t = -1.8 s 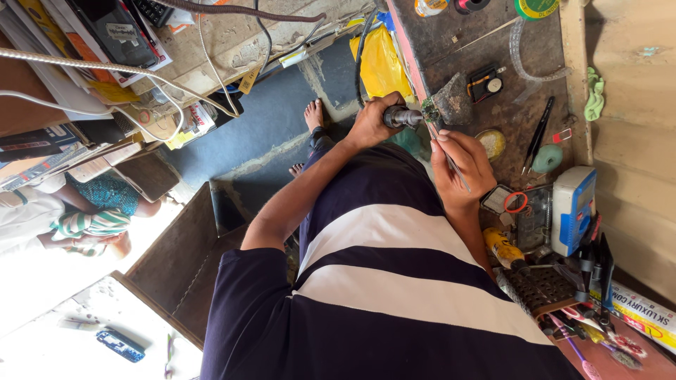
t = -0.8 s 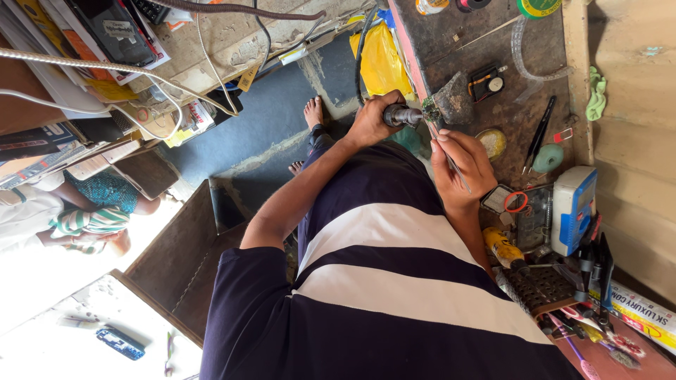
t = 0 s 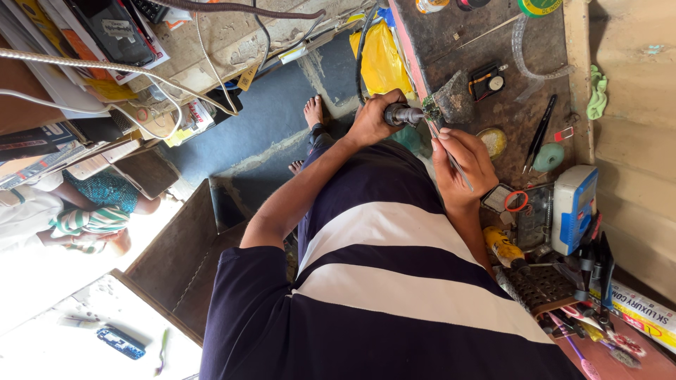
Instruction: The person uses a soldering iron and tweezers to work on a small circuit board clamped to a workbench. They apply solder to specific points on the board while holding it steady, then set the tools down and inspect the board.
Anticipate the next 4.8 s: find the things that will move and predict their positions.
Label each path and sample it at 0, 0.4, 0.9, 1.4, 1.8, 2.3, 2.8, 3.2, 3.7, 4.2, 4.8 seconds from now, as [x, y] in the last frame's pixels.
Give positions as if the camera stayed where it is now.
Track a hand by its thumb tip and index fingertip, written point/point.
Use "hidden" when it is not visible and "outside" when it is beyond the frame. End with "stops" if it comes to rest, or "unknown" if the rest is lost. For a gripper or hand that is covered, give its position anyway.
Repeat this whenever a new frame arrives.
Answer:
silver metal tweezers: [450, 154] [448, 154] [447, 154] [448, 154] [448, 153] [465, 164] [463, 164] [464, 164] [461, 159] [457, 159] [453, 156]
right hand: [435, 139]/[443, 134] [434, 139]/[442, 134] [433, 139]/[442, 135] [433, 139]/[442, 134] [432, 138]/[441, 133] [448, 147]/[460, 144] [448, 148]/[460, 145] [448, 149]/[460, 146] [445, 143]/[456, 141] [443, 142]/[451, 139] [439, 142]/[447, 136]

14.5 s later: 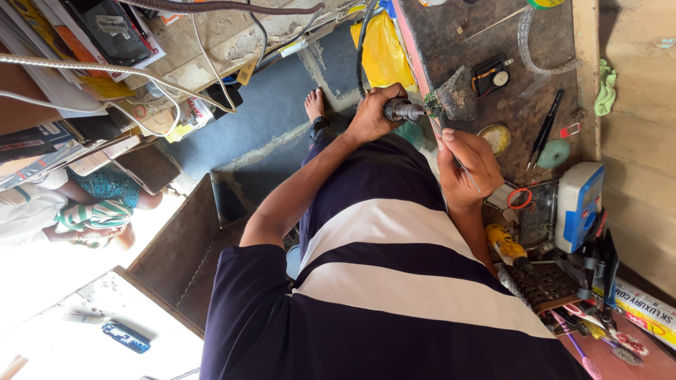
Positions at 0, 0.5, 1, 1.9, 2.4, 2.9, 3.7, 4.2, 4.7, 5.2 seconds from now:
silver metal tweezers: [456, 157] [457, 158] [457, 158] [454, 155] [453, 155] [452, 154] [471, 169] [446, 177] [423, 181] [417, 166]
right hand: [441, 137]/[448, 133] [442, 137]/[449, 135] [441, 139]/[449, 136] [436, 136]/[446, 134] [435, 137]/[445, 134] [437, 137]/[445, 133] [458, 167]/[467, 149] [436, 228]/[452, 167] [423, 185]/[428, 160] [418, 171]/[415, 152]

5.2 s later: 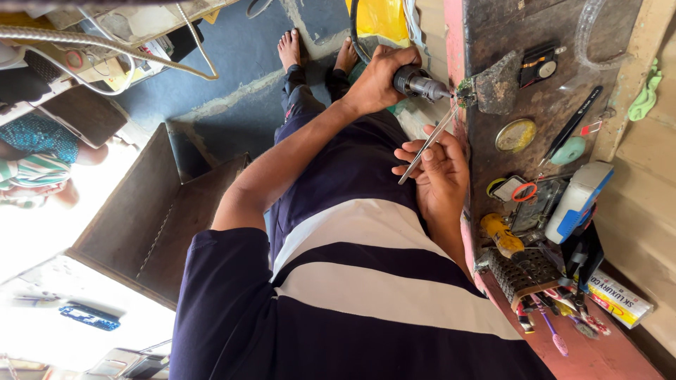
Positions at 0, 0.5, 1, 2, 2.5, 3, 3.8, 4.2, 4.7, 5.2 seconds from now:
black corded hot-air soldering tool: [413, 81] [412, 85] [411, 86] [409, 89] [403, 89] [396, 86] [392, 91] stops
silver metal tweezers: [428, 145] [429, 140] [426, 142] [426, 173] [480, 179] [478, 163] [470, 162] [467, 161] [469, 162] [467, 173]
left hand: [417, 91]/[415, 70] [417, 94]/[415, 74] [417, 96]/[415, 76] [413, 98]/[415, 77] [408, 95]/[412, 77] [402, 95]/[406, 73] [400, 99]/[402, 78] stops
right hand: [429, 151]/[428, 128] [429, 146]/[430, 123] [428, 147]/[429, 126] [430, 184]/[446, 152] [466, 167]/[476, 154] [468, 145]/[477, 140] [458, 146]/[470, 140] [456, 146]/[466, 139] [459, 147]/[468, 141] [459, 159]/[466, 152]

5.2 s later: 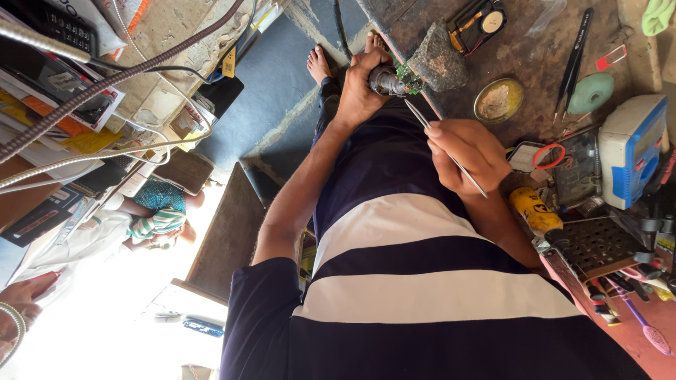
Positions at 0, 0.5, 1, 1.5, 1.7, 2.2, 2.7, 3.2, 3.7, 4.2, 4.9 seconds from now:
silver metal tweezers: [447, 149] [473, 139] [439, 157] [412, 151] [407, 145] [403, 139] stops
right hand: [435, 137]/[437, 129] [448, 170]/[468, 129] [441, 171]/[451, 140] [418, 154]/[407, 142] [412, 146]/[401, 137] [406, 142]/[398, 132] [404, 141]/[396, 133] stops

